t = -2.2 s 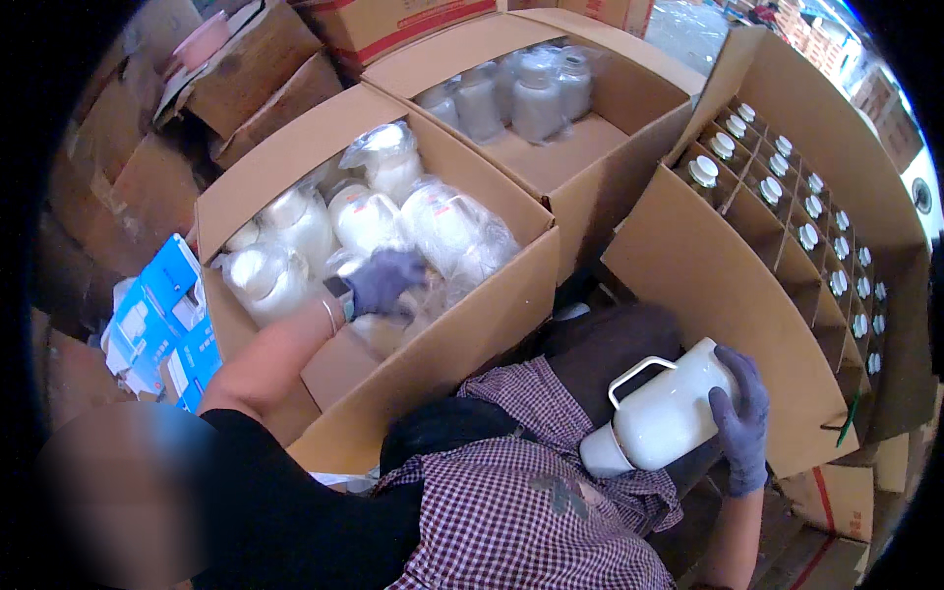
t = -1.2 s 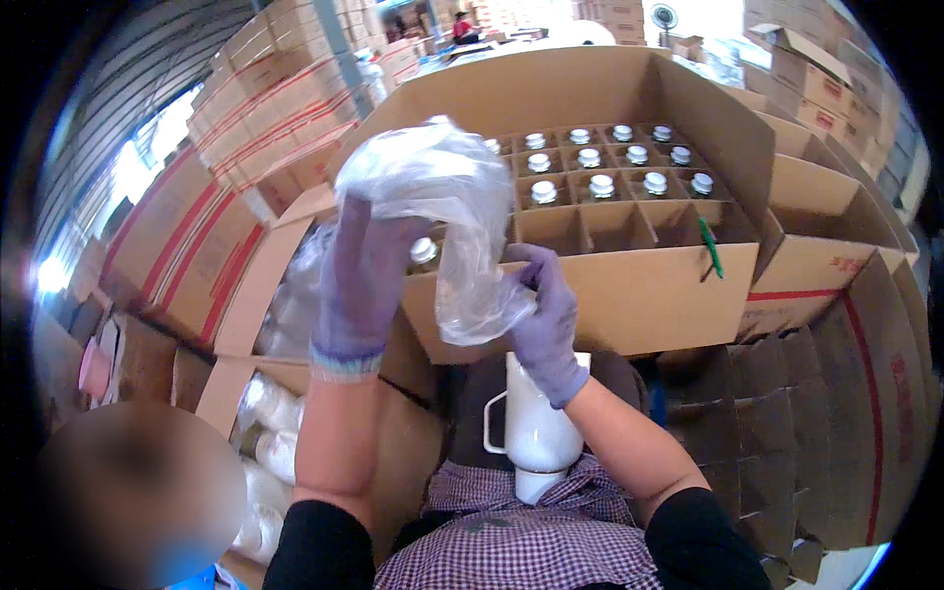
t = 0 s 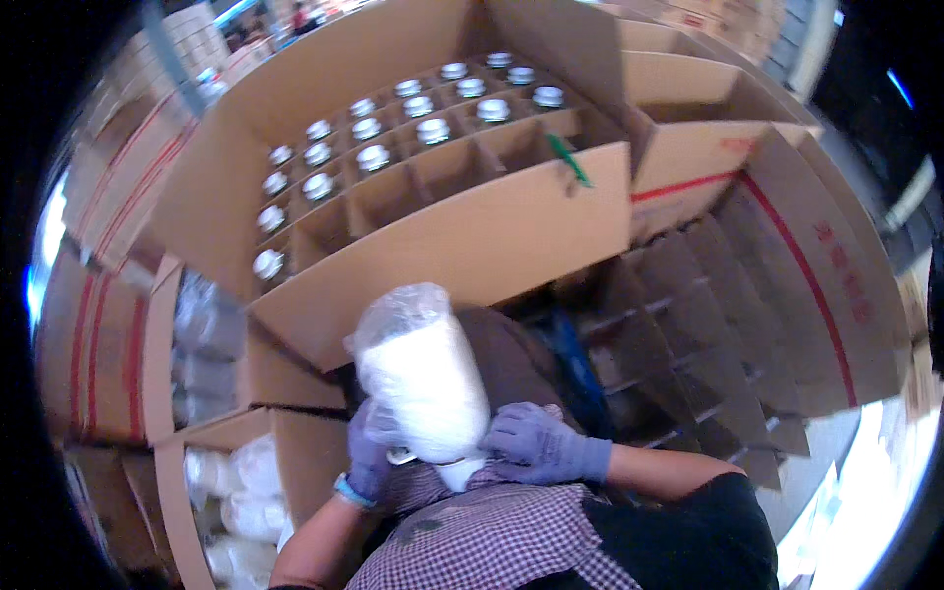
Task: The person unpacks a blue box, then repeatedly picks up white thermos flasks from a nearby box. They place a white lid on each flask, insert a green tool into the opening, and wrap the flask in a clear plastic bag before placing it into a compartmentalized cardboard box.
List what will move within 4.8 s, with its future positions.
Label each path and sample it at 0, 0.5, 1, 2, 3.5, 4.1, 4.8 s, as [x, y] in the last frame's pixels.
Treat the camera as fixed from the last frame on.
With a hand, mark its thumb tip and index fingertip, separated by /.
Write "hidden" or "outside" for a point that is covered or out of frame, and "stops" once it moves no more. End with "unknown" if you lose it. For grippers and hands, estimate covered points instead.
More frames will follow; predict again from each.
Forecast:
white thermos flask: [428, 391] [620, 283] [732, 220] hidden hidden hidden hidden
clear plastic bag: [417, 361] [608, 250] [726, 219] hidden hidden hidden hidden
white thermos flask: hidden hidden hidden [320, 526] [305, 387] [422, 382] [429, 297]
white cup lid: hidden hidden hidden [319, 491] [368, 164] stops
white flask base with black center: hidden hidden hidden hidden hidden [348, 382] [314, 270]
left hand: [384, 405]/[393, 392] [596, 414]/[601, 393] [266, 394]/[261, 374] [296, 538]/[272, 536] [230, 444]/[215, 407] [316, 368]/[332, 342] [278, 269]/[290, 246]
right hand: [497, 471]/[486, 444] [581, 375]/[664, 329] [744, 231]/[767, 242] [648, 244]/[644, 227] [382, 374]/[345, 328] [487, 419]/[470, 347] [527, 348]/[537, 281]

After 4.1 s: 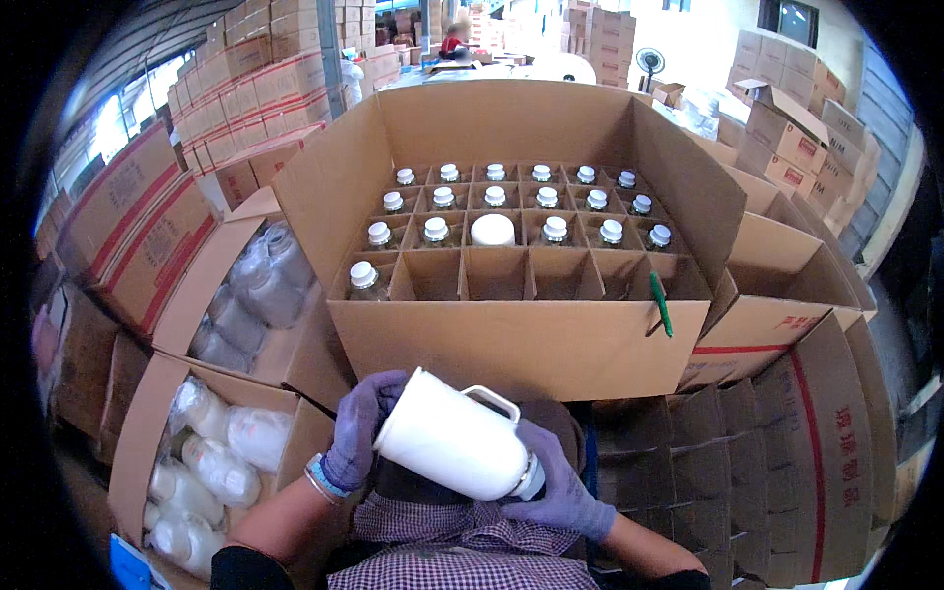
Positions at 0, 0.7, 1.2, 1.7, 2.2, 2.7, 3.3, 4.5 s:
white thermos flask: [457, 440] [507, 370] [604, 397] [626, 423] [526, 443] [476, 481] [460, 508] [449, 534]
white flask base with black center: [395, 410] [424, 307] [436, 269] [429, 283] stops
silver glass flask liner: [366, 280] [366, 280] [366, 280] [357, 248] [426, 494] [439, 501] [457, 510] [445, 526]
left hand: [383, 389]/[402, 372] [401, 294]/[413, 275] [414, 267]/[394, 245] [359, 237]/[341, 212] [446, 509]/[451, 415] [431, 527]/[417, 490] [424, 475]/[432, 424] [386, 469]/[404, 436]
right hand: [506, 495]/[520, 430] [574, 453]/[606, 402] [647, 457]/[688, 417] [715, 442]/[723, 407] [649, 414]/[636, 371] [544, 420]/[539, 413] [481, 560]/[509, 475] [456, 577]/[459, 507]

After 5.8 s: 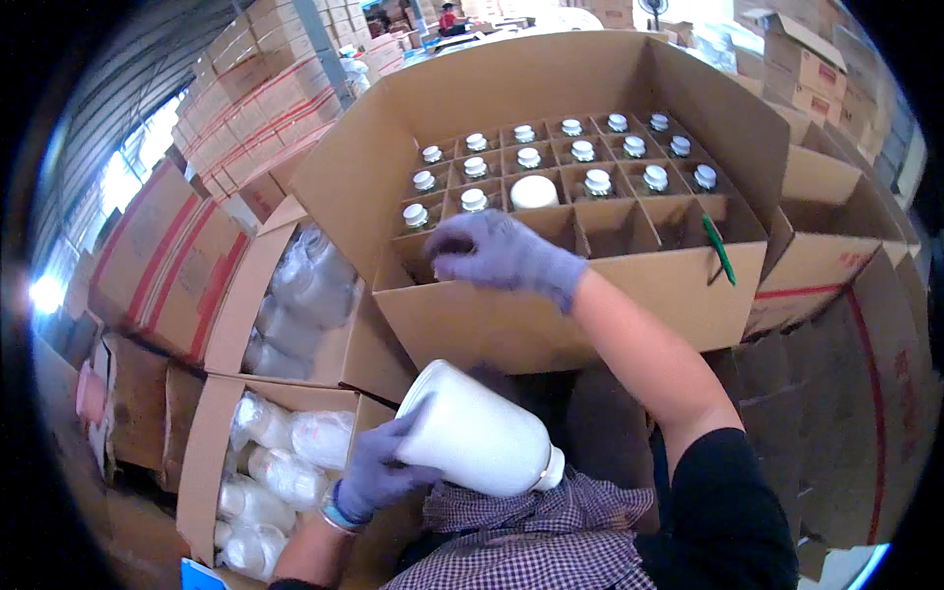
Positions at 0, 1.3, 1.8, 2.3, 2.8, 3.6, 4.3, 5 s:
white thermos flask: [478, 435] [550, 448] [550, 448] [550, 448] [550, 448] [534, 459] [528, 462] [549, 501]
white flask base with black center: [443, 271] [527, 353] [486, 359] [518, 330] [519, 341] [527, 407] [533, 388] [573, 433]
left hand: [438, 481]/[436, 442] [560, 413]/[519, 328] [521, 412]/[496, 344] [540, 402]/[543, 351] [503, 374]/[511, 341] [494, 436]/[528, 419] [502, 364]/[495, 347] [545, 503]/[530, 441]
right hand: [450, 278]/[443, 258] [511, 368]/[515, 316] [511, 375]/[508, 322] [512, 363]/[510, 309] [580, 320]/[569, 314] [559, 393]/[542, 402] [558, 426]/[534, 409] [552, 481]/[531, 440]

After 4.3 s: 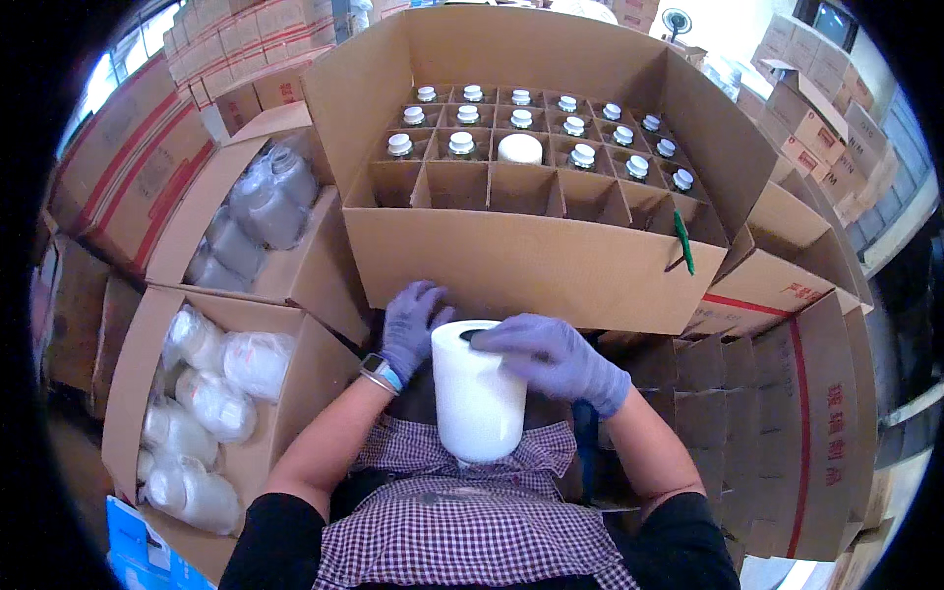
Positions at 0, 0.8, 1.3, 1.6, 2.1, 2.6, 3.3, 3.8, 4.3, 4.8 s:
white thermos flask: [479, 398] [493, 446] [493, 414] [482, 423] [486, 453] [487, 458] [477, 445] [481, 454] [507, 434] [480, 386]
white flask base with black center: [475, 336] [503, 396] [528, 374] [519, 389] [525, 437] [536, 443] [517, 417] [526, 440] [543, 400] [489, 327]
green-handled pronged tool: [684, 242] [684, 242] [675, 220] [699, 225] [550, 379] [586, 458] [583, 425] [564, 434] [555, 362] [690, 214]
left hand: [445, 310]/[440, 292] [483, 452]/[470, 388] [458, 433]/[468, 377] [441, 422]/[468, 380] [464, 413]/[494, 401] [473, 429]/[503, 408] [435, 440]/[468, 396] [441, 429]/[479, 404] [469, 467]/[460, 406] [449, 428]/[439, 372]
right hand: [509, 368]/[485, 348] [498, 423]/[480, 379] [662, 221]/[683, 217] [688, 218]/[686, 199] [580, 442]/[551, 446] [576, 464]/[571, 447] [567, 424]/[558, 424] [575, 453]/[565, 452] [543, 384]/[564, 371] [677, 216]/[685, 209]

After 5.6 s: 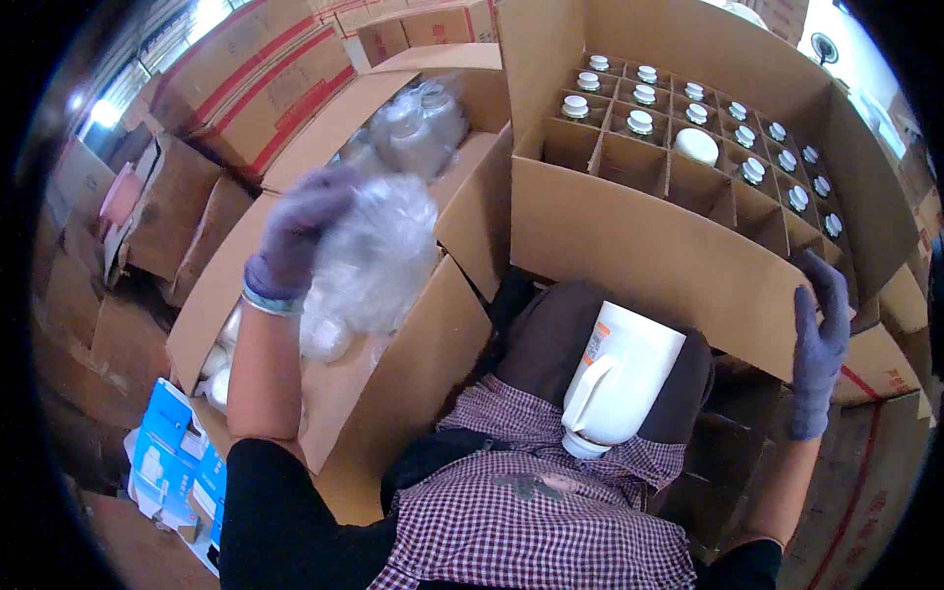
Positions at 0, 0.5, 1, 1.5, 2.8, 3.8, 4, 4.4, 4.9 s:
white thermos flask: [619, 379] [619, 379] [619, 379] [619, 379] [830, 494] hidden hidden hidden hidden
white cup lid: [696, 146] [696, 146] [696, 146] [696, 146] [696, 146] [682, 136] [694, 138] [842, 336] [819, 483]
clear plastic bag: [372, 254] [693, 182] [660, 179] [622, 283] [835, 484] hidden hidden hidden hidden
left hand: [330, 206]/[355, 194] [608, 42]/[664, 33] [556, 175]/[587, 162] [564, 374]/[558, 356] [570, 300]/[581, 288] [378, 409]/[367, 389] [386, 357]/[373, 354] [334, 263]/[317, 253] [322, 258]/[300, 242]
right hand: [795, 292]/[804, 262] [616, 276]/[652, 234] [707, 257]/[719, 251] [639, 410]/[642, 401] [820, 513]/[831, 521] [680, 147]/[691, 125] [688, 143]/[708, 124] [829, 346]/[859, 345] [822, 479]/[833, 490]

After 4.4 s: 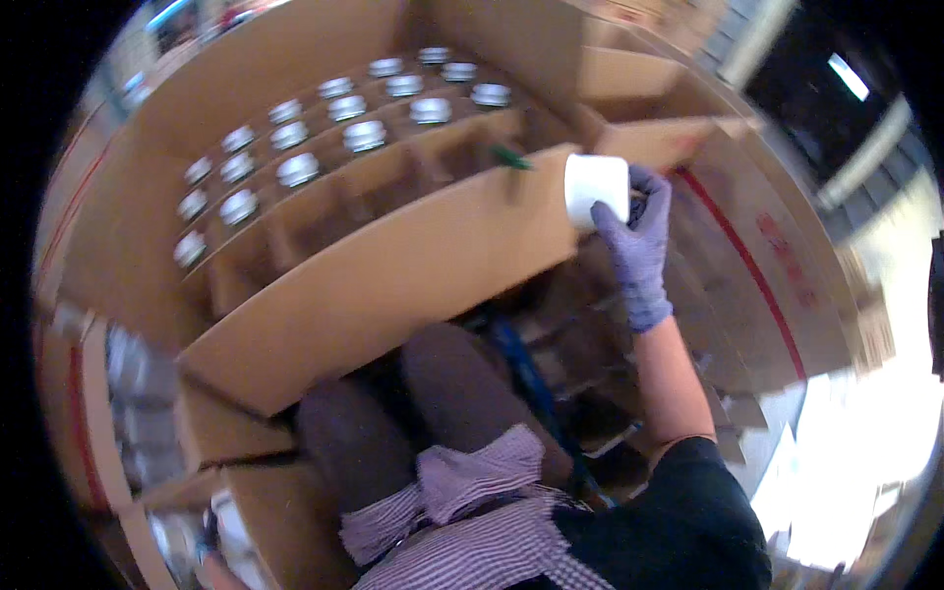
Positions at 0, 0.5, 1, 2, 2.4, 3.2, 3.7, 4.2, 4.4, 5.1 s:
white cup lid: [597, 189] [714, 280] hidden hidden hidden hidden hidden hidden hidden hidden
white thermos flask: hidden hidden hidden [181, 441] [200, 449] [313, 395] [536, 287] [542, 296] [562, 323] [440, 435]
white cup lid: hidden hidden hidden [331, 151] [386, 134] stops
white flask base with black center: hidden hidden hidden hidden hidden [186, 385] [261, 245] [284, 263] [284, 263] hidden
silver glass flask liner: [190, 249] [190, 249] [190, 249] [190, 249] [190, 249] [190, 249] [193, 235] [197, 220] [133, 226] hidden
left hand: [195, 505]/[182, 507] [181, 518]/[162, 518] unknown
right hand: [594, 208]/[630, 174] [713, 275]/[733, 270] [680, 288]/[685, 291] [329, 185]/[320, 106] [289, 312]/[287, 312] [454, 441]/[427, 427] [604, 347]/[639, 295] [641, 333]/[652, 277] [682, 310]/[665, 264] [460, 363]/[454, 348]

